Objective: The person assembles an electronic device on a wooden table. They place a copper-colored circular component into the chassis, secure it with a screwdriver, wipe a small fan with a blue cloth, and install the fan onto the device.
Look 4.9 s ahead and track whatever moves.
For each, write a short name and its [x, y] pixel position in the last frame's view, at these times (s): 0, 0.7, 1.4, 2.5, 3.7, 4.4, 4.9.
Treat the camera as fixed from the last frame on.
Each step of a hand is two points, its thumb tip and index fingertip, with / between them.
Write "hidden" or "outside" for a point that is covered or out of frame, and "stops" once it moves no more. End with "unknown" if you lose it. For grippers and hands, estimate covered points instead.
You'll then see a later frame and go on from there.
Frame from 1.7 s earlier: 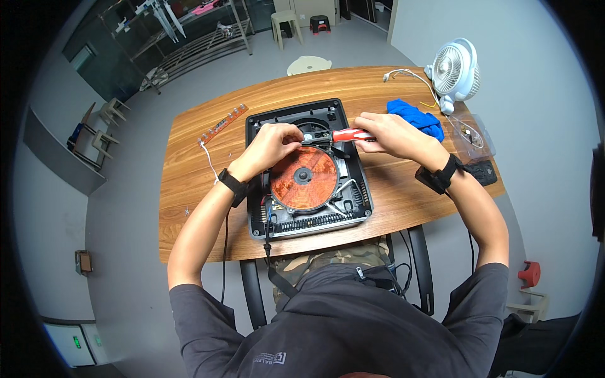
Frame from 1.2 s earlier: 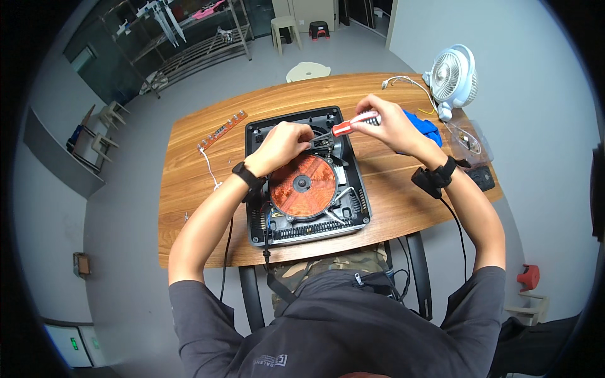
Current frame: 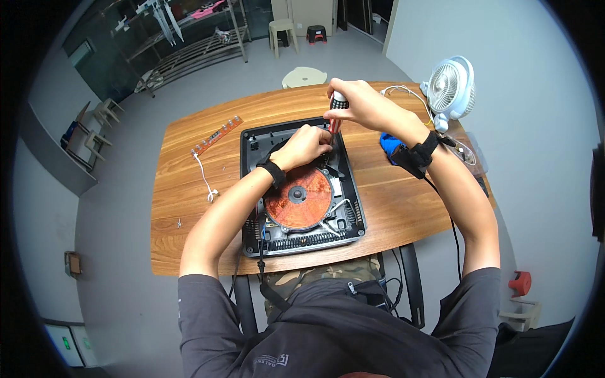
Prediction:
left hand: [329, 149]/[329, 145] [312, 160]/[315, 146] [305, 161]/[309, 149] stops

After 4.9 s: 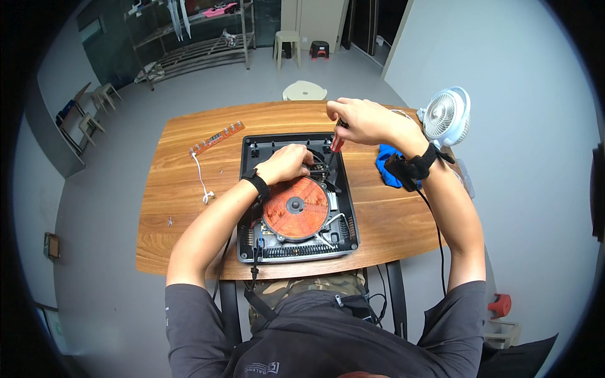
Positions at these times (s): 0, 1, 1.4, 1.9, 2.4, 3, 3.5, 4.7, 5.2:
left hand: [306, 173]/[308, 163] [303, 174]/[306, 163] [303, 173]/[306, 163] [303, 174]/[306, 164] [305, 174]/[308, 163] [304, 173]/[307, 163] [303, 173]/[306, 163] [256, 151]/[259, 143] [215, 174]/[215, 167]
right hand: [340, 129]/[337, 117] [338, 136]/[339, 124] [331, 132]/[337, 123] [328, 128]/[339, 128] [338, 143]/[337, 132] [337, 144]/[349, 137] [330, 143]/[340, 135] [330, 136]/[347, 131] [329, 136]/[347, 131]

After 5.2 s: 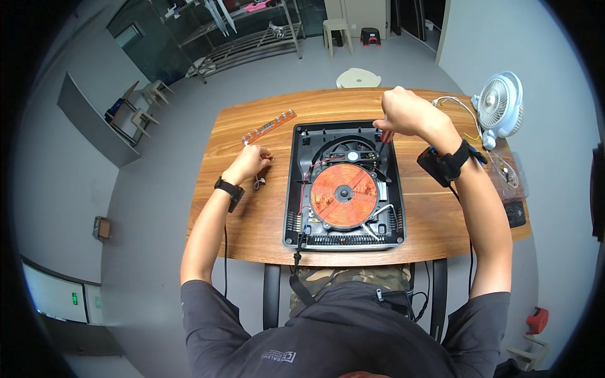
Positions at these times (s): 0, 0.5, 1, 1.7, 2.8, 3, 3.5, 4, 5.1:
red and white screwdriver: [387, 135] [385, 136] [385, 134] [326, 143] [328, 141] [329, 142] [340, 128] [339, 128] [328, 133]
small metal screw: [272, 159] hidden hidden [312, 166] [312, 163] [315, 162] hidden hidden hidden
left hand: [267, 161]/[267, 154] [271, 158]/[270, 158] [270, 149]/[269, 149] [310, 167]/[309, 163] [310, 166]/[310, 160] [313, 166]/[315, 155] [315, 160]/[319, 143] [324, 165]/[325, 152] [325, 164]/[324, 153]
right hand: [378, 123]/[397, 118] [375, 126]/[393, 118] [378, 126]/[392, 117] [323, 141]/[336, 129] [324, 138]/[338, 123] [325, 138]/[339, 122] [336, 121]/[349, 111] [334, 122]/[347, 109] [321, 129]/[333, 115]

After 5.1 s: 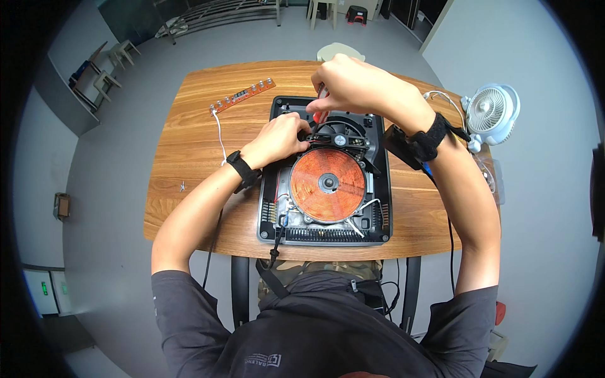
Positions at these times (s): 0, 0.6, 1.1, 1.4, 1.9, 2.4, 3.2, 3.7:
right hand: [314, 108]/[329, 93] [317, 98]/[324, 82] [307, 90]/[310, 75] [312, 84]/[318, 70] [313, 92]/[320, 74] [312, 97]/[318, 81] stops

